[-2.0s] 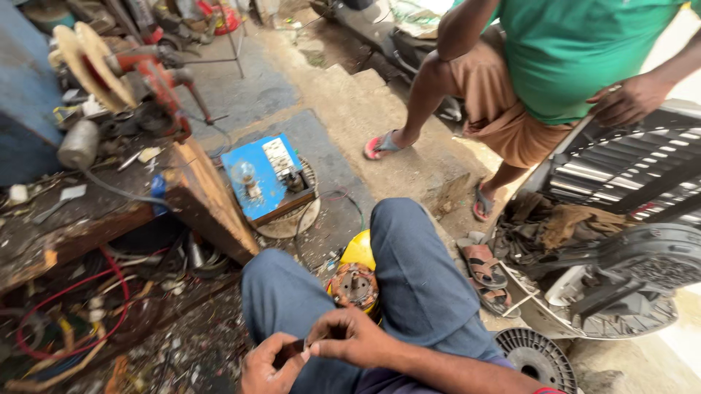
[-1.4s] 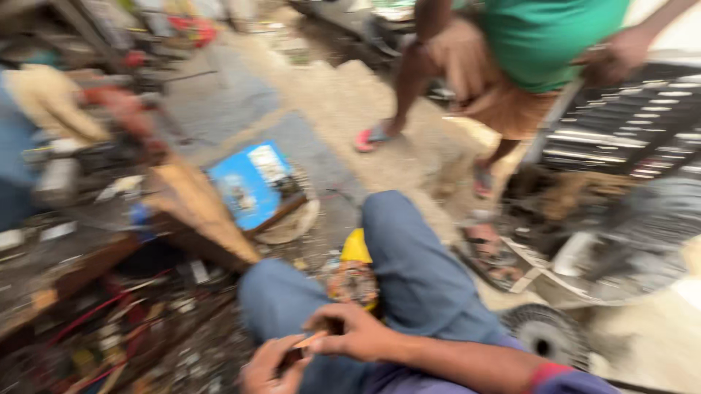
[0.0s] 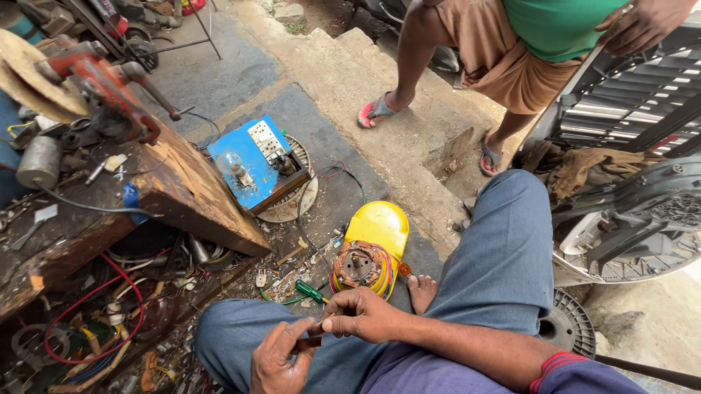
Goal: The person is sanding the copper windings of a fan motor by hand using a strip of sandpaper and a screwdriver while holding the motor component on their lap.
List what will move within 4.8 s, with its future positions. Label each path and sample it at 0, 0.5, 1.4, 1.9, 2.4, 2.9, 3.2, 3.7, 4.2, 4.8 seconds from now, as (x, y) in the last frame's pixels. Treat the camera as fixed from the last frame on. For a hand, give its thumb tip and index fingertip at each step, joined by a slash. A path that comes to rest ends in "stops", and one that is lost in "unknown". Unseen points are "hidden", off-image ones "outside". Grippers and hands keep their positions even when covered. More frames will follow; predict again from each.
small copper wire coil: (311, 334) (312, 330) (310, 318) (308, 320) (320, 306) (320, 308) (318, 308) (316, 320) (310, 325) (289, 318)
left hand: (312, 345)/(311, 319) (313, 340)/(307, 319) (300, 332)/(295, 314) (301, 336)/(295, 315) (291, 325)/(290, 315) (301, 326)/(302, 322) (291, 327)/(295, 324) (307, 330)/(308, 330) (304, 331)/(301, 330) (295, 328)/(292, 310)
right hand: (326, 326)/(326, 328) (327, 337)/(320, 312) (332, 320)/(328, 299) (325, 325)/(316, 302) (332, 316)/(326, 295) (330, 317)/(322, 299) (335, 315)/(329, 296) (327, 323)/(322, 317) stops

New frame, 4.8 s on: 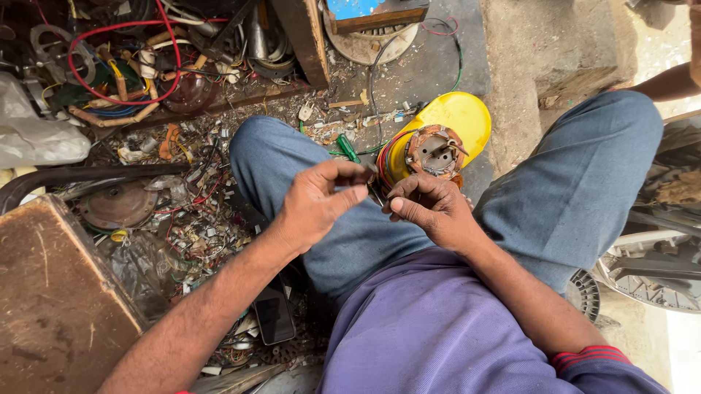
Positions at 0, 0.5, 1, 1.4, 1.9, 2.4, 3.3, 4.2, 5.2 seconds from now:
small copper wire coil: (361, 180) (356, 172) (365, 173) (378, 191) (399, 194) (396, 196) (393, 196) stops
left hand: (363, 192)/(367, 174) (368, 188)/(363, 174) (370, 192)/(372, 167) (374, 210)/(381, 180) (381, 229)/(388, 207) (384, 230)/(385, 212) (384, 231)/(382, 214) (383, 226)/(380, 212) (382, 223)/(377, 216)
right hand: (396, 204)/(392, 201) (385, 217)/(383, 210) (388, 217)/(388, 210) (402, 201)/(400, 187) (420, 180)/(419, 175) (413, 182)/(414, 177) (406, 188)/(406, 181) (403, 186)/(403, 177) (398, 187)/(398, 181)

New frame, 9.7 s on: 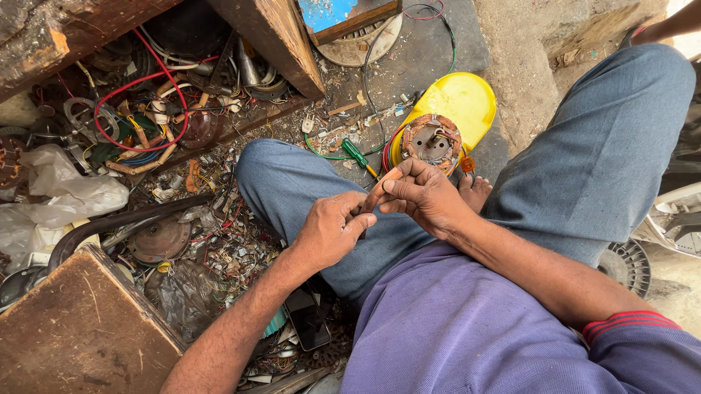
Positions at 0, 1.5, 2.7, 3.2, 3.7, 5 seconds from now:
small copper wire coil: (380, 188) (382, 202) (372, 198) stops
left hand: (373, 219)/(370, 212) (379, 223)/(375, 197) (366, 213)/(369, 192) (365, 214)/(366, 191) (370, 212)/(369, 190) (377, 209)/(373, 189)
right hand: (391, 181)/(390, 181) (384, 208)/(385, 197) (378, 203)/(372, 201) (377, 203)/(374, 205) (378, 203)/(376, 206) (383, 201)/(379, 207)

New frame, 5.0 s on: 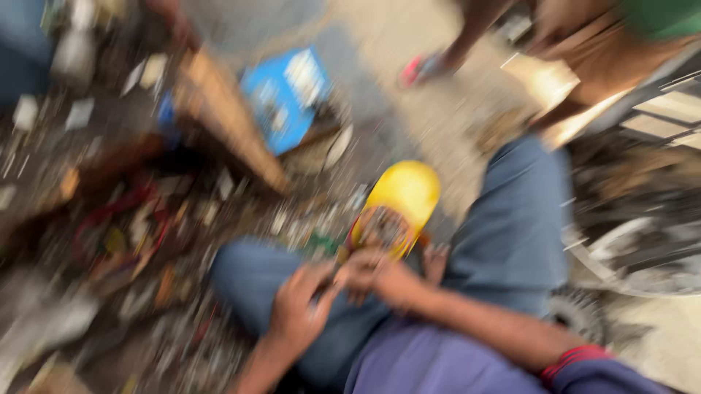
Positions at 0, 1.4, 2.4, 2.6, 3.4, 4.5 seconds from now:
left hand: (338, 286)/(331, 268) (330, 288)/(323, 275) (331, 291)/(325, 273) (331, 291)/(327, 274) (334, 293)/(323, 270) (332, 292)/(318, 260)

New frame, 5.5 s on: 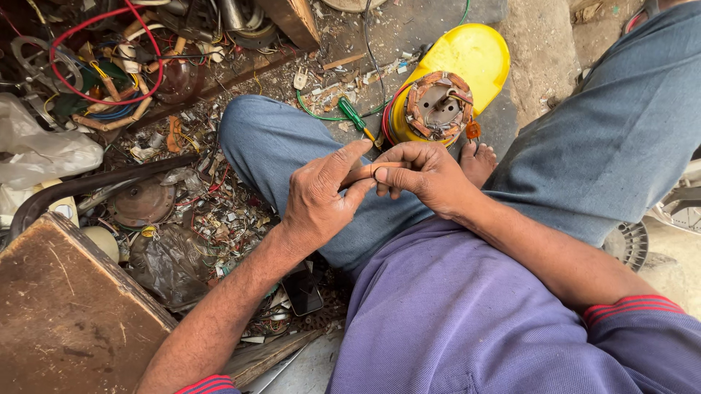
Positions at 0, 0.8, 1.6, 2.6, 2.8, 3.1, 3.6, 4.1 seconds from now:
left hand: (373, 182)/(365, 142) (374, 184)/(367, 145) (372, 184)/(366, 155) (369, 179)/(364, 162) (362, 173)/(355, 155) (363, 173)/(353, 154) (374, 184)/(368, 163) (380, 188)/(370, 160)
right hand: (382, 174)/(373, 172) (382, 173)/(371, 170) (380, 176)/(373, 173) (392, 154)/(374, 164) (426, 123)/(393, 145) (405, 148)/(386, 153) (382, 174)/(374, 173) (380, 178)/(374, 175)

